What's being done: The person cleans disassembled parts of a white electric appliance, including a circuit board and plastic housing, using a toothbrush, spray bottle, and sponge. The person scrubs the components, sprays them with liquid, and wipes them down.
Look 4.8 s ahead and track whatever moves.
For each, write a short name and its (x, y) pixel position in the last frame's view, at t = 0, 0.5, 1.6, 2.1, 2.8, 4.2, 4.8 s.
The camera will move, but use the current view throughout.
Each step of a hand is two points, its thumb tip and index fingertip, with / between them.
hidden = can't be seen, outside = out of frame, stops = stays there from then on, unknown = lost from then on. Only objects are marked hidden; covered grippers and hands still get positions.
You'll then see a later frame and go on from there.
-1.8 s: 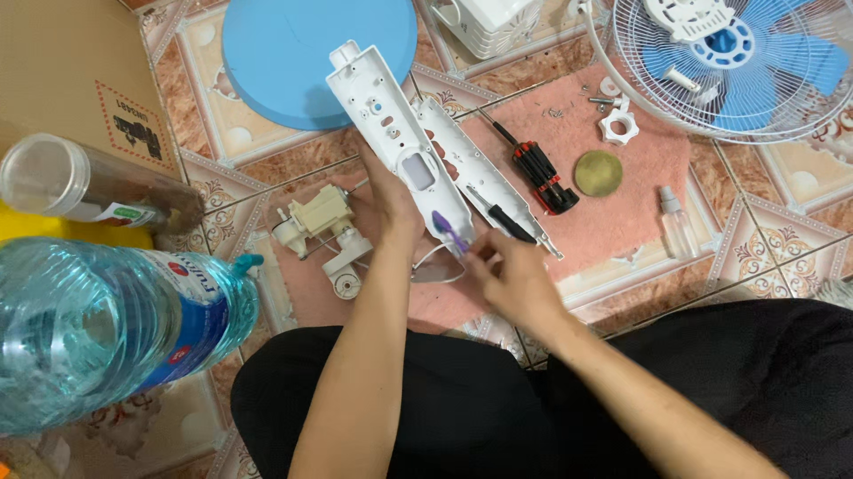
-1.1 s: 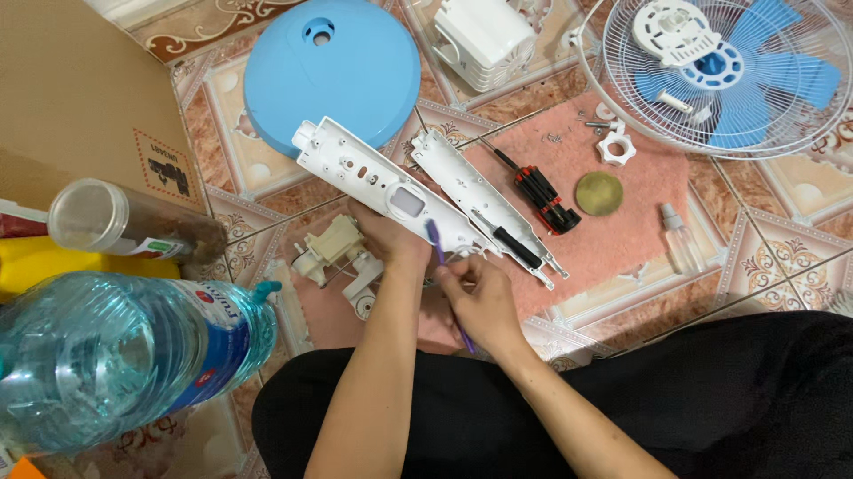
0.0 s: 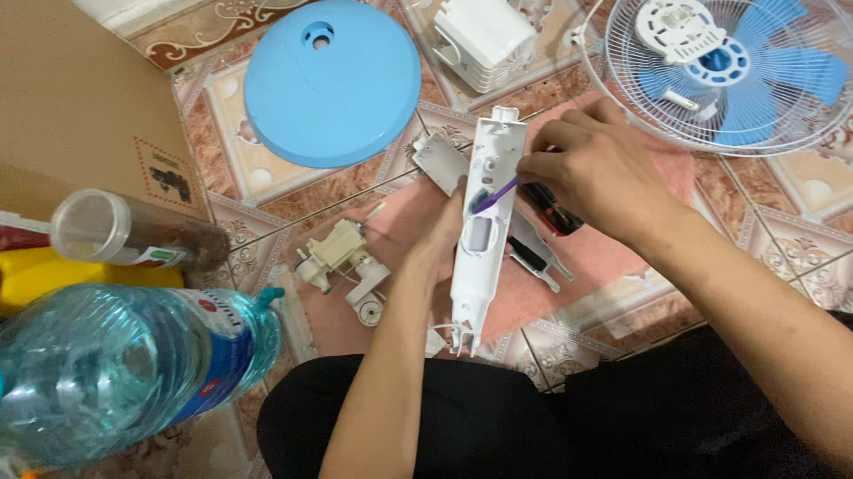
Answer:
purple toothbrush: (513, 184) (499, 182) (518, 89) (525, 129) (541, 135) (509, 187) (525, 160)
left hand: (470, 182)/(506, 219) (469, 173)/(500, 211) (475, 169)/(502, 222) (439, 167)/(499, 216) (459, 165)/(496, 213) (433, 176)/(492, 214) (439, 173)/(491, 211)
right hand: (525, 179)/(530, 178) (494, 173)/(507, 184) (519, 90)/(523, 90) (530, 140)/(540, 134) (547, 146)/(562, 144) (520, 191)/(524, 190) (538, 165)/(544, 167)

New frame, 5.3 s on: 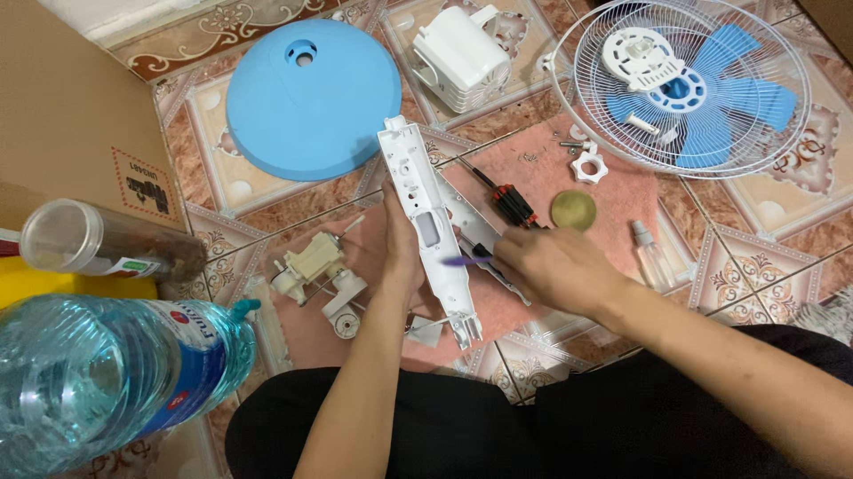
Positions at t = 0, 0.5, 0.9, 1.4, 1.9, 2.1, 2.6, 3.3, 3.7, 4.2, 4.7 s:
white plastic housing half with oval panel and stickers: (426, 229) (427, 226) (407, 218) (395, 208) (380, 213) (372, 213) (416, 217) (377, 197) (377, 207) (392, 209) (377, 218)
purple toothbrush: (496, 261) (504, 289) (505, 293) (527, 300) (508, 315) (521, 321) (470, 281) (483, 255) (505, 334) (515, 342) (515, 342)
small clear spray bottle: (650, 258) (650, 258) (650, 258) (650, 258) (650, 258) (650, 258) (650, 258) (650, 258) (650, 258) (645, 252) (617, 296)
left hand: (392, 180)/(428, 187) (387, 185)/(440, 203) (360, 182)/(412, 187) (336, 198)/(390, 193) (312, 202)/(391, 184) (317, 185)/(394, 194) (370, 184)/(437, 180) (328, 169)/(386, 148) (307, 166)/(379, 161) (328, 176)/(385, 159) (328, 176)/(380, 165)
right hand: (505, 274)/(514, 271) (506, 300)/(517, 299) (508, 308)/(516, 305) (529, 307)/(527, 308) (513, 334)/(511, 329) (528, 341)/(523, 341) (444, 293)/(441, 267) (470, 279)/(484, 257) (497, 355)/(503, 339) (635, 256)/(645, 215) (611, 289)/(614, 253)

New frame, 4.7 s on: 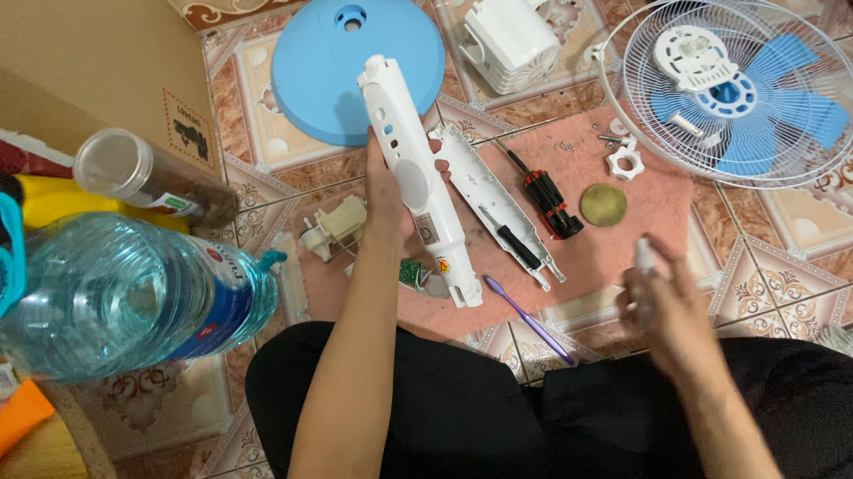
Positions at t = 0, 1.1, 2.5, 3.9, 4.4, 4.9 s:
white plastic housing half with oval panel and stickers: (416, 180) (426, 190) (432, 177) (464, 202) stops
small clear spray bottle: (646, 282) (505, 310) (506, 268) (684, 238) (642, 223) (660, 216)
left hand: (375, 132)/(426, 128) (399, 130)/(447, 142) (388, 127)/(432, 129) (430, 138)/(477, 160) (422, 144)/(465, 162) (426, 145)/(469, 164)
right hand: (639, 278)/(647, 243) (493, 331)/(481, 276) (509, 278)/(491, 245) (662, 238)/(682, 227) (625, 234)/(623, 209) (653, 217)/(647, 199)

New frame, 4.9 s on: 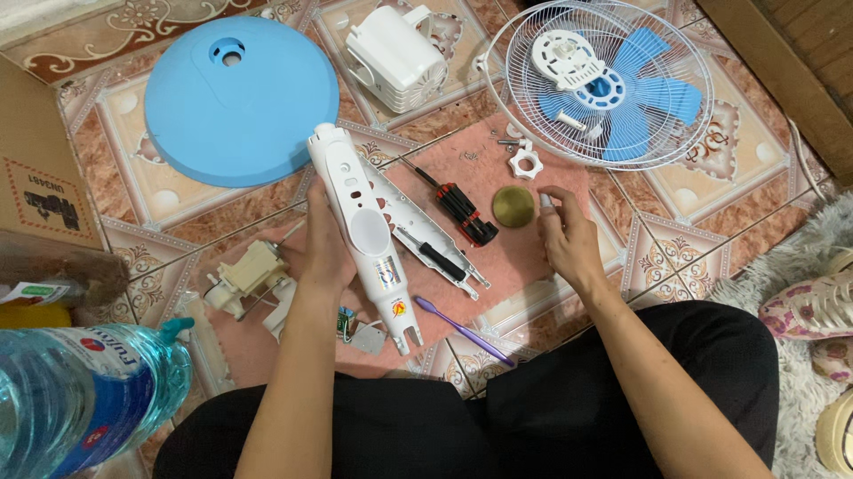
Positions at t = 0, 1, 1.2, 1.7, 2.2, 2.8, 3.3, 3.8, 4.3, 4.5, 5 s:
white plastic housing half with oval panel and stickers: (367, 233) (379, 238) (391, 240) (387, 245) (373, 239) (393, 249) (381, 244) (361, 227) (375, 248) (367, 246) (375, 257)
small clear spray bottle: (550, 217) (601, 246) stops
round olive-green sponge: (513, 206) (520, 205) (492, 169) (375, 165) (366, 176) (355, 188) (375, 258) (364, 215) (352, 165) (359, 246) (392, 142)
left hand: (317, 180)/(369, 192) (332, 182)/(391, 193) (354, 180)/(411, 194) (352, 175)/(396, 176) (324, 184)/(390, 186) (360, 182)/(392, 184) (346, 182)/(379, 206) (301, 185)/(352, 176) (329, 175)/(381, 180) (316, 181)/(376, 191) (346, 181)/(393, 205)
right hand: (548, 215)/(541, 199) (504, 219)/(519, 196) (476, 173)/(482, 158) (374, 200)/(371, 146) (406, 355)/(380, 310) (373, 222)/(346, 186) (409, 300)/(367, 270) (439, 361)/(393, 341) (365, 205)/(339, 163) (391, 290)/(349, 255) (399, 171)/(388, 130)

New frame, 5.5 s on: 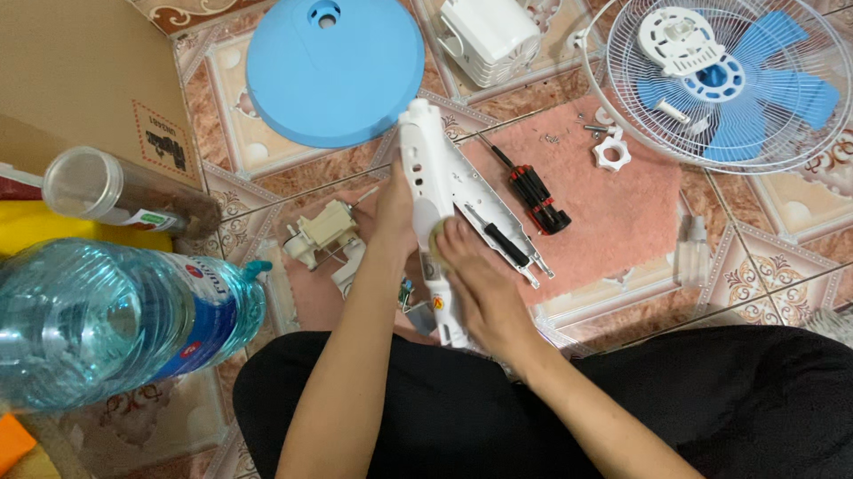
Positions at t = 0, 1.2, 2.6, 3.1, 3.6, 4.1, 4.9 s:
white plastic housing half with oval panel and stickers: (432, 221) (407, 200) (418, 208) (430, 211) (418, 215) (432, 226) (425, 229)
round olive-green sponge: (444, 242) (447, 278) (504, 332) (405, 97) (420, 235) (529, 237) (452, 283)
left hand: (406, 151)/(430, 177) (349, 154)/(381, 166) (363, 148)/(370, 161) (390, 126)/(393, 147) (392, 136)/(392, 166) (399, 162)/(379, 193) (357, 159)/(419, 127)
right hand: (445, 281)/(433, 242) (463, 319)/(441, 275) (519, 350)/(495, 333) (418, 122)/(399, 87) (440, 264)/(415, 234) (533, 236)/(516, 240) (476, 296)/(456, 270)

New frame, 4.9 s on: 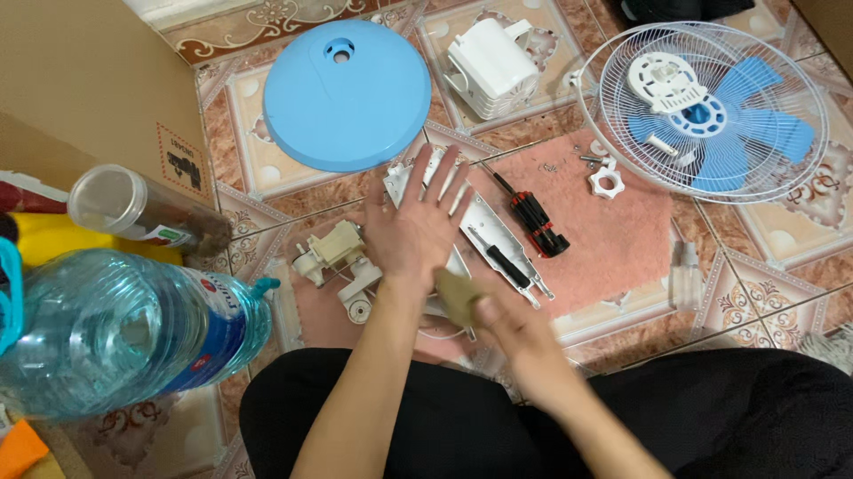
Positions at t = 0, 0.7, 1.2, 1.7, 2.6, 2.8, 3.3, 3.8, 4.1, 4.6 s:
white plastic housing half with oval panel and stickers: (435, 246) (427, 242) (432, 244) (456, 230) (458, 251) (456, 255) (437, 248) (446, 255) stops
round olive-green sponge: (460, 298) (473, 327) (532, 312) (530, 235) (464, 168) (464, 213) (455, 352) (448, 167) (449, 212) (454, 171)
left hand: (373, 179)/(430, 152) (438, 209)/(426, 210) (456, 230)/(384, 223) (479, 237)/(430, 209) (450, 169)/(459, 168) (452, 188)/(464, 194) (404, 181)/(445, 194) (420, 173)/(445, 178) (418, 178)/(429, 175) (426, 173)/(432, 166)
right hand: (483, 310)/(462, 286) (494, 333)/(470, 318) (559, 310)/(536, 301) (534, 241)/(520, 234) (458, 211)/(438, 182) (458, 253)/(438, 225) (473, 378)/(444, 368) (446, 196)/(444, 159) (449, 251)/(438, 219) (461, 204)/(452, 169)

